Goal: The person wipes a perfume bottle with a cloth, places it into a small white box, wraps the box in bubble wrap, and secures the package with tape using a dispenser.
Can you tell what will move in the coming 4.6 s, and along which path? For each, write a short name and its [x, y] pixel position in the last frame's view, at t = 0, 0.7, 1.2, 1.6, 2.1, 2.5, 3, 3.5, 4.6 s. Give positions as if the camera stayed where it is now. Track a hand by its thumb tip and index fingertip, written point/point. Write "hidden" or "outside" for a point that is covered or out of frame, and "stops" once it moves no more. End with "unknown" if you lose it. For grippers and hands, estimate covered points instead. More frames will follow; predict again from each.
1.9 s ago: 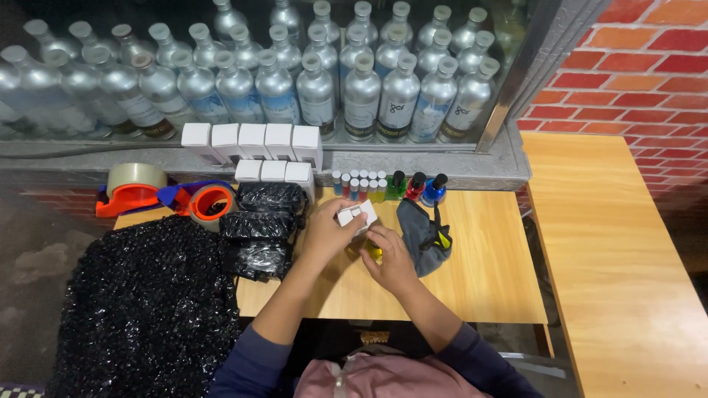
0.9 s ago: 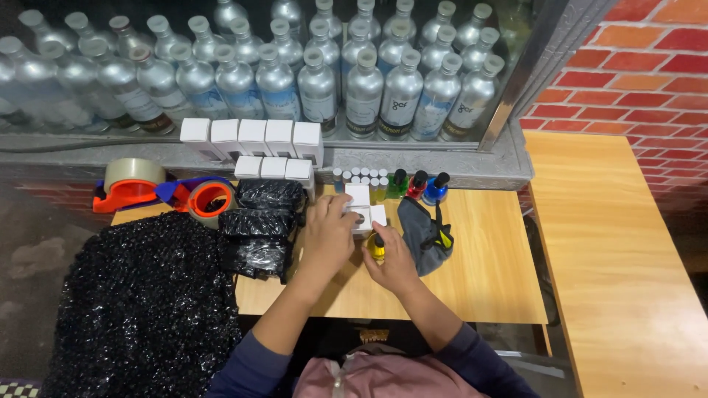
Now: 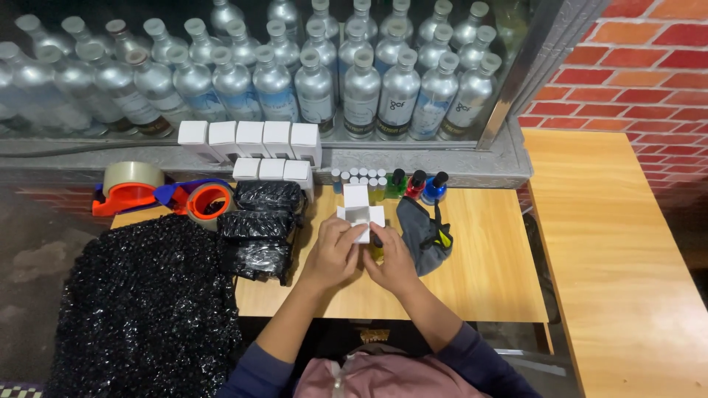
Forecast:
yellow perfume bottle with black cap: [376, 249] [376, 248] [382, 247] [388, 240] [379, 208] [360, 213] stops
left hand: [354, 240]/[364, 227] [355, 238]/[359, 232] [360, 237]/[356, 228] [354, 241]/[346, 229] stops
right hand: [368, 251]/[372, 223] [369, 254]/[372, 222] [377, 248]/[375, 225] [387, 238]/[399, 211] [383, 220]/[391, 210] [360, 219]/[364, 200] [351, 214]/[355, 198] [351, 218]/[355, 205] [371, 216]/[380, 207]

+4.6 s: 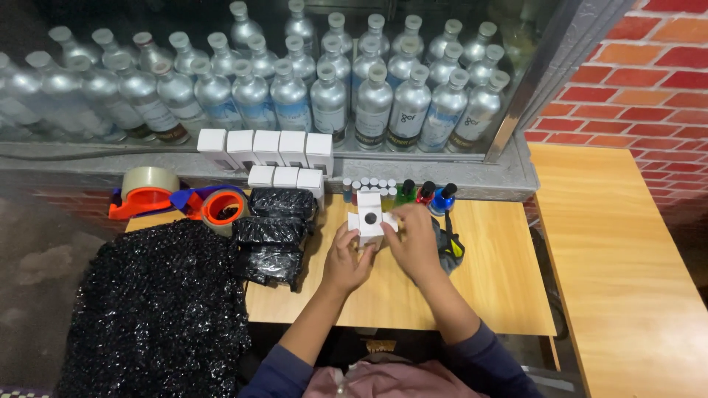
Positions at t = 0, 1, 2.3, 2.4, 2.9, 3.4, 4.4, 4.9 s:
black bubble wrap sheet: [163, 306] [163, 306] [163, 306] [163, 306] [163, 306] [163, 306] [163, 306] [168, 291]
left hand: [373, 248]/[357, 233] [369, 248]/[357, 234] [366, 243]/[353, 219] [367, 242]/[356, 220] [367, 242]/[367, 230] [361, 241]/[357, 226] [198, 296]/[187, 280] [168, 300]/[165, 290]
right hand: [383, 223]/[393, 214] [369, 241]/[372, 225] [370, 235]/[369, 219] [373, 242]/[368, 220] [372, 238]/[367, 225] [365, 251]/[377, 212] [368, 248]/[375, 219] [367, 247]/[373, 220]

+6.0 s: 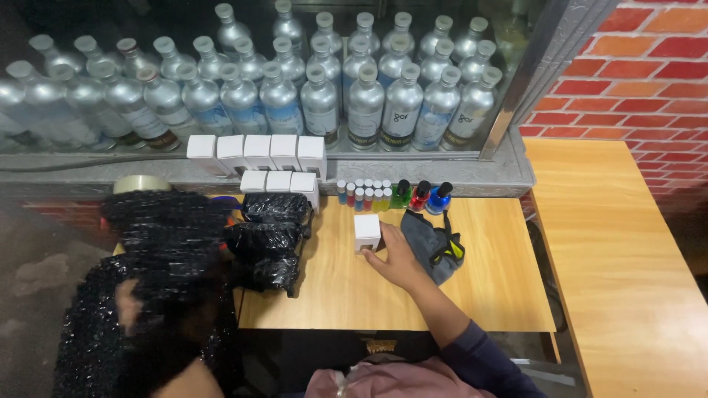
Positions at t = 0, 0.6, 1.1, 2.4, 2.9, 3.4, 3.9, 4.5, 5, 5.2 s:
small white box: [367, 232] [388, 211] [419, 218] [366, 275] [365, 277] [366, 281] [369, 276] [370, 273] [359, 267] [356, 266]
black bubble wrap sheet: [171, 276] [358, 285] [365, 265] [365, 248] [365, 246] [364, 248] [368, 239] stops
left hand: [201, 307]/[199, 291] [370, 299]/[371, 280] [373, 272]/[360, 250] [361, 290]/[363, 264] [361, 303]/[357, 260] [361, 337]/[362, 270] [360, 290]/[361, 265] [354, 288]/[355, 263] [362, 283]/[352, 255] [361, 275]/[354, 264]
right hand: [364, 254]/[373, 224] [390, 232]/[393, 211] [413, 234]/[427, 204] [373, 295]/[368, 254] [379, 294]/[372, 266] [380, 311]/[376, 274] [389, 294]/[377, 266] [392, 271]/[383, 261] [392, 262]/[384, 260] [392, 260]/[383, 258]

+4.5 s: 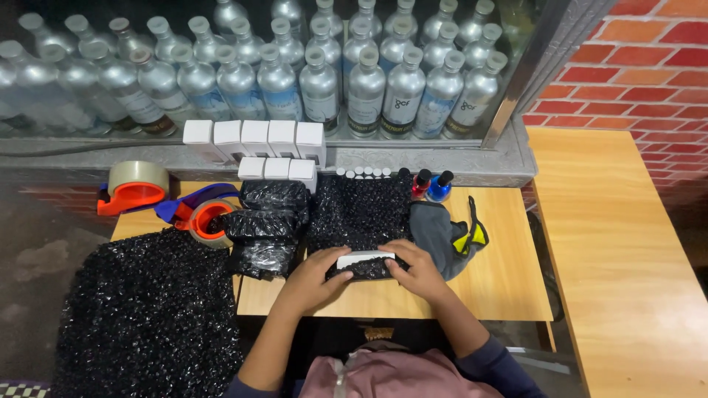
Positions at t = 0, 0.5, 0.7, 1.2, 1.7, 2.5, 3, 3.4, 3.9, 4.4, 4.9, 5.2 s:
small white box: [365, 261] [355, 256] [352, 254] [347, 251] hidden hidden hidden hidden hidden hidden hidden hidden
black bubble wrap sheet: [361, 229] [360, 229] [362, 228] [364, 228] [363, 228] [362, 229] [365, 232] [365, 235] [365, 241] [364, 244] [363, 251] [365, 251]
left hand: [349, 276]/[351, 252] [357, 271]/[348, 243] [356, 263]/[350, 252] [354, 254]/[349, 253] [352, 253]/[345, 250] [370, 285]/[361, 242] [365, 281]/[358, 242] [352, 284]/[352, 247] [357, 282]/[353, 253] [358, 280]/[344, 252] [363, 275]/[344, 258] [367, 280]/[371, 254]
right hand: [388, 260]/[379, 249] [388, 250]/[380, 248] [388, 248]/[379, 246] [390, 245]/[388, 238] [366, 278]/[365, 257] [371, 276]/[370, 248] [371, 278]/[371, 247] [371, 274]/[373, 244] [376, 271]/[375, 243] [380, 278]/[388, 251] [382, 265]/[395, 254] [381, 265]/[395, 254]

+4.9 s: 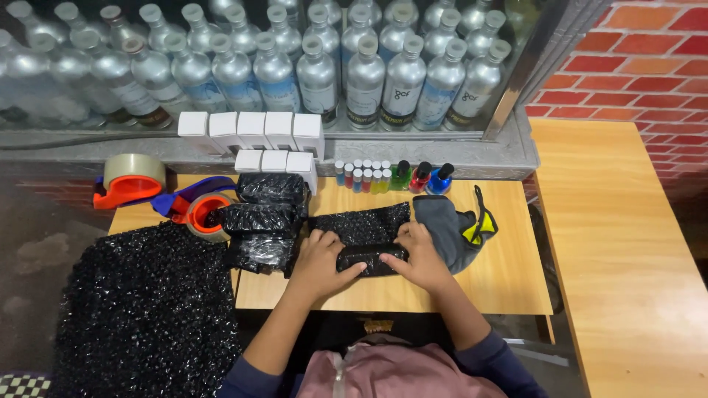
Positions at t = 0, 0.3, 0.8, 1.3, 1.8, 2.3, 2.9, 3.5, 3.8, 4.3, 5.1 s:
black bubble wrap sheet: [363, 244] [365, 244] [369, 241] [369, 242] [368, 243] [369, 243] [370, 237] [373, 241] [376, 239] [365, 229] [371, 258]
left hand: [363, 268]/[344, 251] [367, 274]/[371, 247] [363, 277]/[361, 241] [362, 275]/[361, 241] [361, 274]/[354, 244] [371, 261]/[349, 240] [371, 233]/[354, 223] [370, 235]/[363, 230] [374, 246]/[370, 228] [362, 240]/[370, 223] [375, 252]/[353, 228]
right hand: [383, 258]/[396, 247] [381, 258]/[396, 247] [395, 233]/[403, 222] [375, 273]/[376, 236] [377, 278]/[380, 242] [380, 260]/[381, 232] [382, 227]/[389, 231] [380, 232]/[381, 232] [380, 261]/[391, 236] [367, 267]/[385, 245] [379, 226]/[386, 221]

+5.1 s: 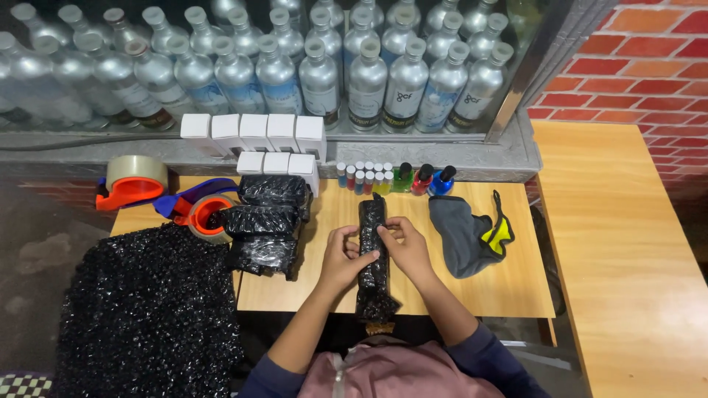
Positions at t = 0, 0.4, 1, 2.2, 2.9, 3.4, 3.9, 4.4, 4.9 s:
left hand: [377, 255]/[355, 231] [377, 258]/[362, 227] [376, 264]/[364, 226] [374, 260]/[363, 212] [373, 257]/[347, 218] [375, 256]/[358, 223] [376, 260]/[363, 225] [376, 259]/[358, 214] [371, 256]/[357, 209]
right hand: [381, 229]/[388, 223] [376, 228]/[381, 219] [373, 230]/[379, 219] [367, 222]/[369, 219] [366, 222]/[382, 208] [367, 225]/[372, 217] [369, 227]/[375, 219] [367, 228]/[369, 211] [371, 236]/[370, 208]

